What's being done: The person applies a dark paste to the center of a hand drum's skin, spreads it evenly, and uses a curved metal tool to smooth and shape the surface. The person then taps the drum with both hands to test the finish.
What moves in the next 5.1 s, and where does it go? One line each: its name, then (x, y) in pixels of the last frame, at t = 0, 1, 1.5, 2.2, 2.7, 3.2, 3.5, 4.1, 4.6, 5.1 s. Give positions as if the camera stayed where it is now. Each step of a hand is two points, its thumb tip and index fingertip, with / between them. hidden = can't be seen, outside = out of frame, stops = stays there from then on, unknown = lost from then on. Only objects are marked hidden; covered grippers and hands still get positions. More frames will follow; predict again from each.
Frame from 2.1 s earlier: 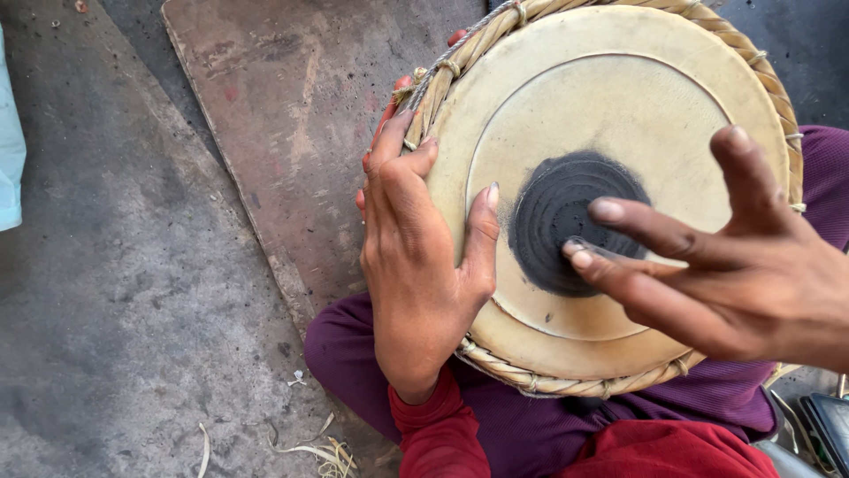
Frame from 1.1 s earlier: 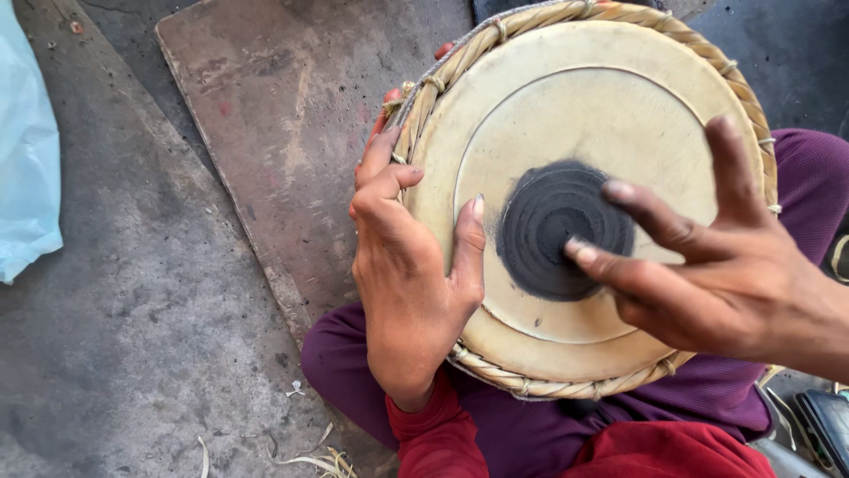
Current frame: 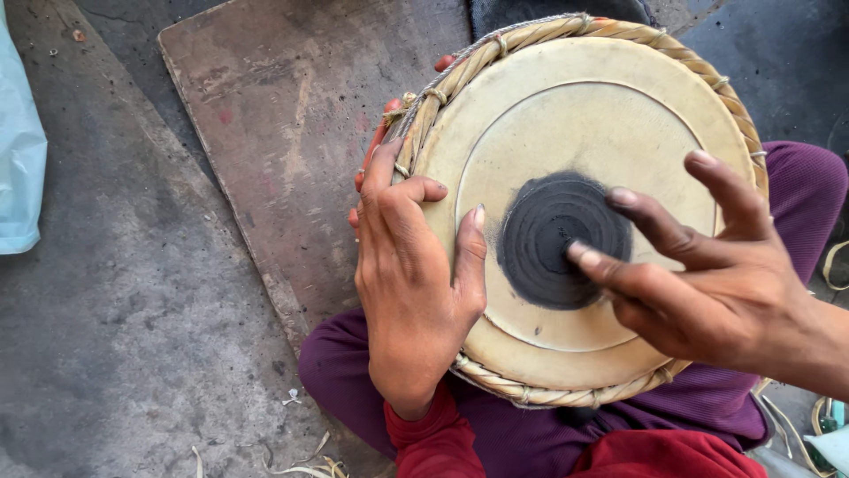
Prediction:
hand drum with cream skin and black center: (580, 212) (579, 210) (568, 212) (556, 221) (552, 224) (559, 222) stops
left hand: (477, 214)/(429, 190) (476, 212)/(436, 190) (446, 231)/(395, 229) (451, 219)/(401, 174) (443, 222)/(397, 189) (381, 215)/(312, 180) (450, 221)/(386, 162) (450, 221)/(419, 194) (450, 219)/(419, 200) (448, 220)/(416, 205)
right hand: (620, 271)/(580, 252) (592, 259)/(572, 233) (684, 257)/(677, 229) (599, 305)/(583, 288) (629, 308)/(619, 290) (678, 242)/(645, 206) (640, 305)/(615, 271) (635, 300)/(600, 270) (645, 290)/(599, 270) (632, 291)/(606, 266)

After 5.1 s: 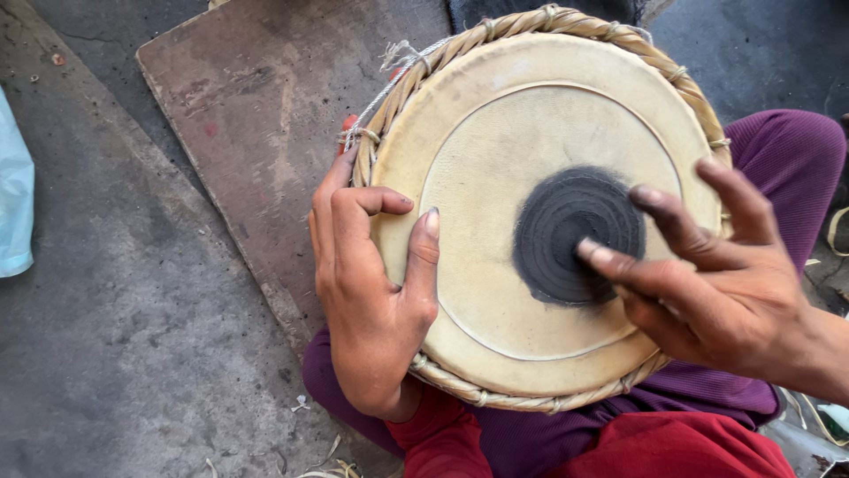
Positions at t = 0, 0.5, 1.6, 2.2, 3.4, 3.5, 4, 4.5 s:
left hand: (431, 217)/(396, 204) (429, 214)/(397, 207) (426, 220)/(401, 212) (426, 218)/(400, 214) (424, 220)/(393, 219) (427, 221)/(396, 221) (427, 218)/(398, 216) (421, 198)/(353, 178)
right hand: (623, 274)/(595, 251) (633, 261)/(597, 235) (623, 272)/(586, 252) (620, 268)/(580, 248) (620, 274)/(582, 253) (620, 263)/(588, 236) (618, 260)/(581, 239) (638, 336)/(632, 255)

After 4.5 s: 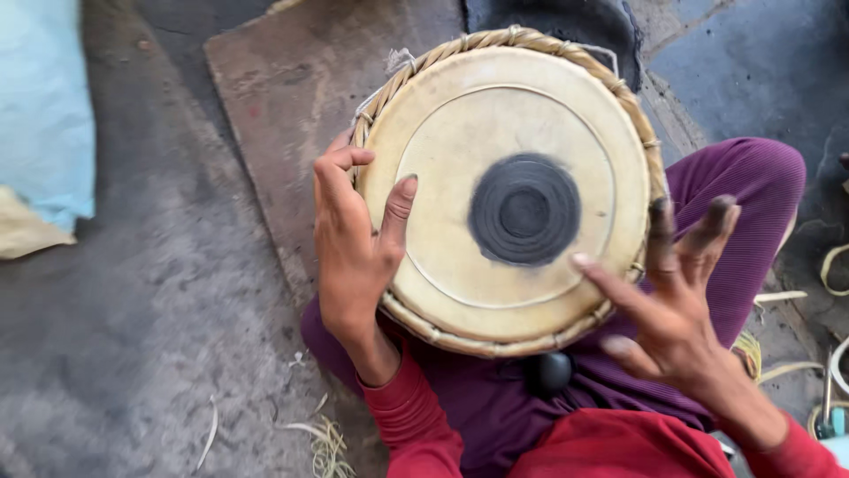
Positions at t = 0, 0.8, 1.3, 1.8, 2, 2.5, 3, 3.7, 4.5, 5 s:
hand drum with cream skin and black center: (505, 195) (496, 176) (475, 170) (483, 185) (473, 183) (499, 187) stops
curved flexible metal blade: hidden hidden hidden hidden hidden (536, 207) (756, 234) (782, 262) (738, 264) (664, 311)
left hand: (414, 176)/(361, 155) (432, 258)/(376, 225) (318, 211)/(301, 193) (364, 184)/(342, 163) (313, 193)/(306, 185) (466, 307)/(457, 291) (619, 304)/(613, 302) (592, 291)/(597, 314) (572, 273)/(571, 295) (611, 286)/(610, 273)
right hand: (592, 320)/(592, 247) (565, 302)/(614, 172) (570, 205)/(651, 109) (585, 203)/(650, 128) (576, 210)/(679, 133) (606, 276)/(577, 191) (692, 292)/(653, 209) (674, 301)/(733, 242) (676, 315)/(648, 211) (683, 322)/(716, 277)

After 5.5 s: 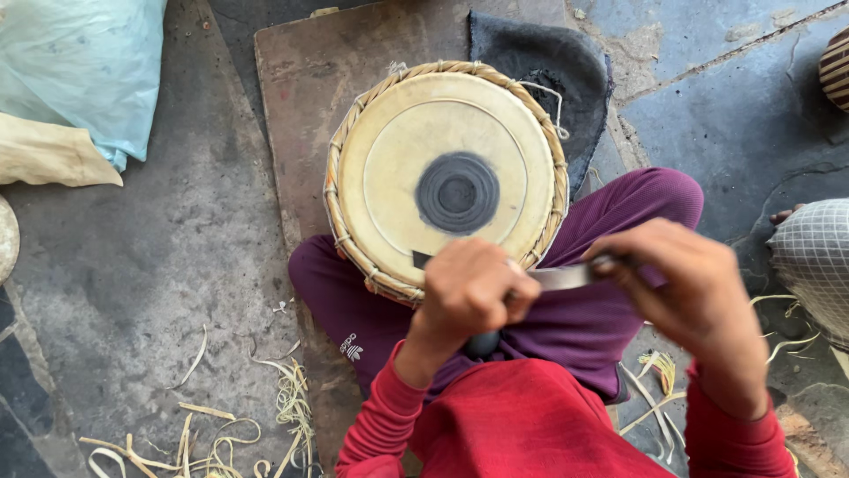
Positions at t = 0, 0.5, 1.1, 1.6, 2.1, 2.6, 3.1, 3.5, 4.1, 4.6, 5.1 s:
curved flexible metal blade: (544, 279) (415, 263) (430, 231) (443, 226) (485, 208) (494, 175) (493, 187) (491, 203) (493, 185) (498, 206) (602, 162)
left hand: (514, 272)/(499, 290) (346, 297)/(336, 298) (364, 262)/(353, 262) (378, 257)/(364, 252) (414, 233)/(420, 213) (422, 202)/(435, 172) (423, 213)/(435, 186) (423, 230)/(433, 203) (421, 216)/(430, 191) (428, 234)/(434, 211) (511, 250)/(511, 238)
right hand: (601, 263)/(598, 244) (559, 73)/(549, 71) (555, 75)/(557, 65) (613, 91)/(631, 69) (567, 215)/(557, 202) (558, 231)/(552, 208) (549, 243)/(548, 214) (549, 259)/(547, 230) (551, 230)/(547, 210) (563, 241)/(560, 220) (529, 254)/(586, 192)

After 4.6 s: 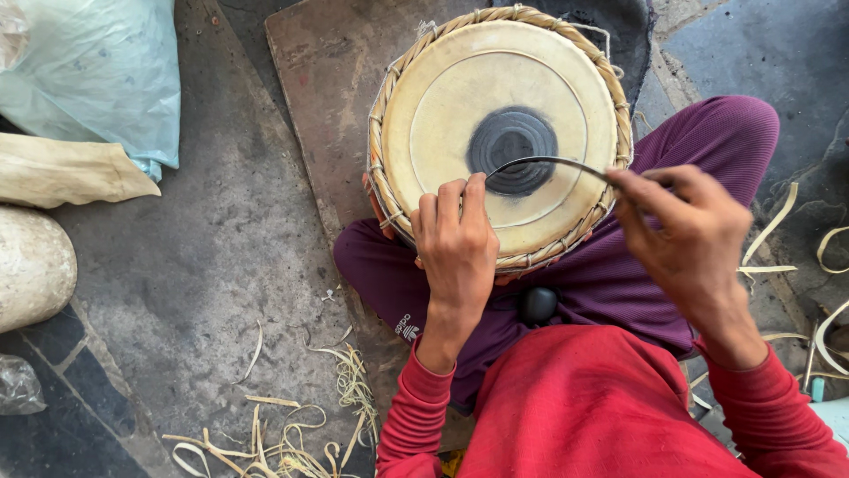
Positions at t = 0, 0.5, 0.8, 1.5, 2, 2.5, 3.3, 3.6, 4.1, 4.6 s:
curved flexible metal blade: (547, 159) (669, 91) (702, 88) (730, 98) (586, 129) (425, 145) (426, 180) (419, 190) (443, 128) (454, 109)
dark gray cloth for paste: (593, 20) (593, 20) (593, 20) (593, 20) (593, 20) (593, 20) (568, 25) (570, 26) (558, 25) (579, 24)
left hand: (473, 199)/(479, 174) (573, 202)/(570, 189) (606, 205)/(603, 189) (644, 230)/(640, 206) (554, 227)/(549, 216) (452, 215)/(443, 208) (439, 234)/(427, 229) (435, 244)/(423, 236) (454, 208)/(444, 198) (464, 201)/(453, 192)
right hand: (622, 188)/(618, 165) (588, 205)/(647, 129) (620, 181)/(679, 115) (727, 118)/outside (651, 35)/(653, 29) (553, 33)/(562, 39) outside outside (551, 86)/(556, 75) (638, 84)/(636, 52)

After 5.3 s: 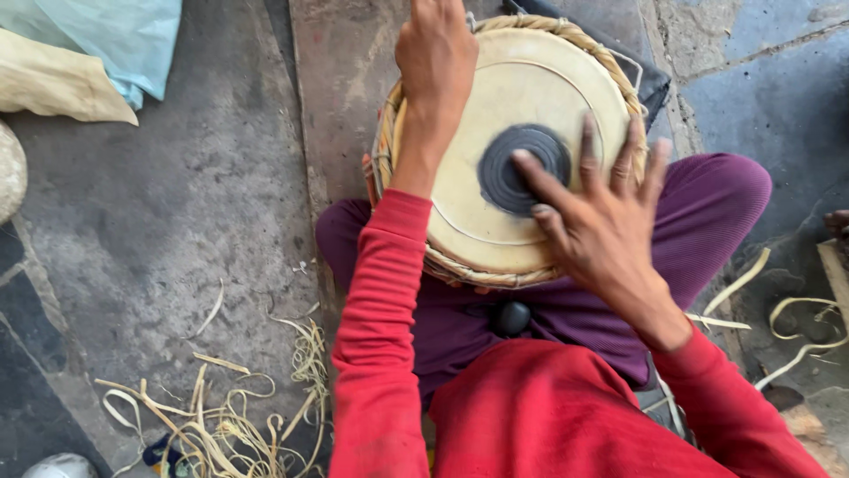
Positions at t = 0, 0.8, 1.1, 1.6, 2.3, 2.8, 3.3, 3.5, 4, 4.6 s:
left hand: (448, 19)/outside (455, 14)/(453, 8) (454, 14)/(450, 5) (455, 17)/(454, 17) (448, 16)/(444, 10) (443, 18)/(436, 6) (382, 29)/(347, 17) outside/(463, 6) outside/(474, 17) outside/(476, 3)
right hand: (536, 210)/(526, 163) (545, 237)/(527, 189) (535, 222)/(511, 179) (539, 236)/(517, 194) (534, 240)/(519, 190) (539, 206)/(551, 155) (577, 181)/(553, 145) (572, 197)/(541, 158) (530, 187)/(507, 137) (539, 183)/(529, 136)

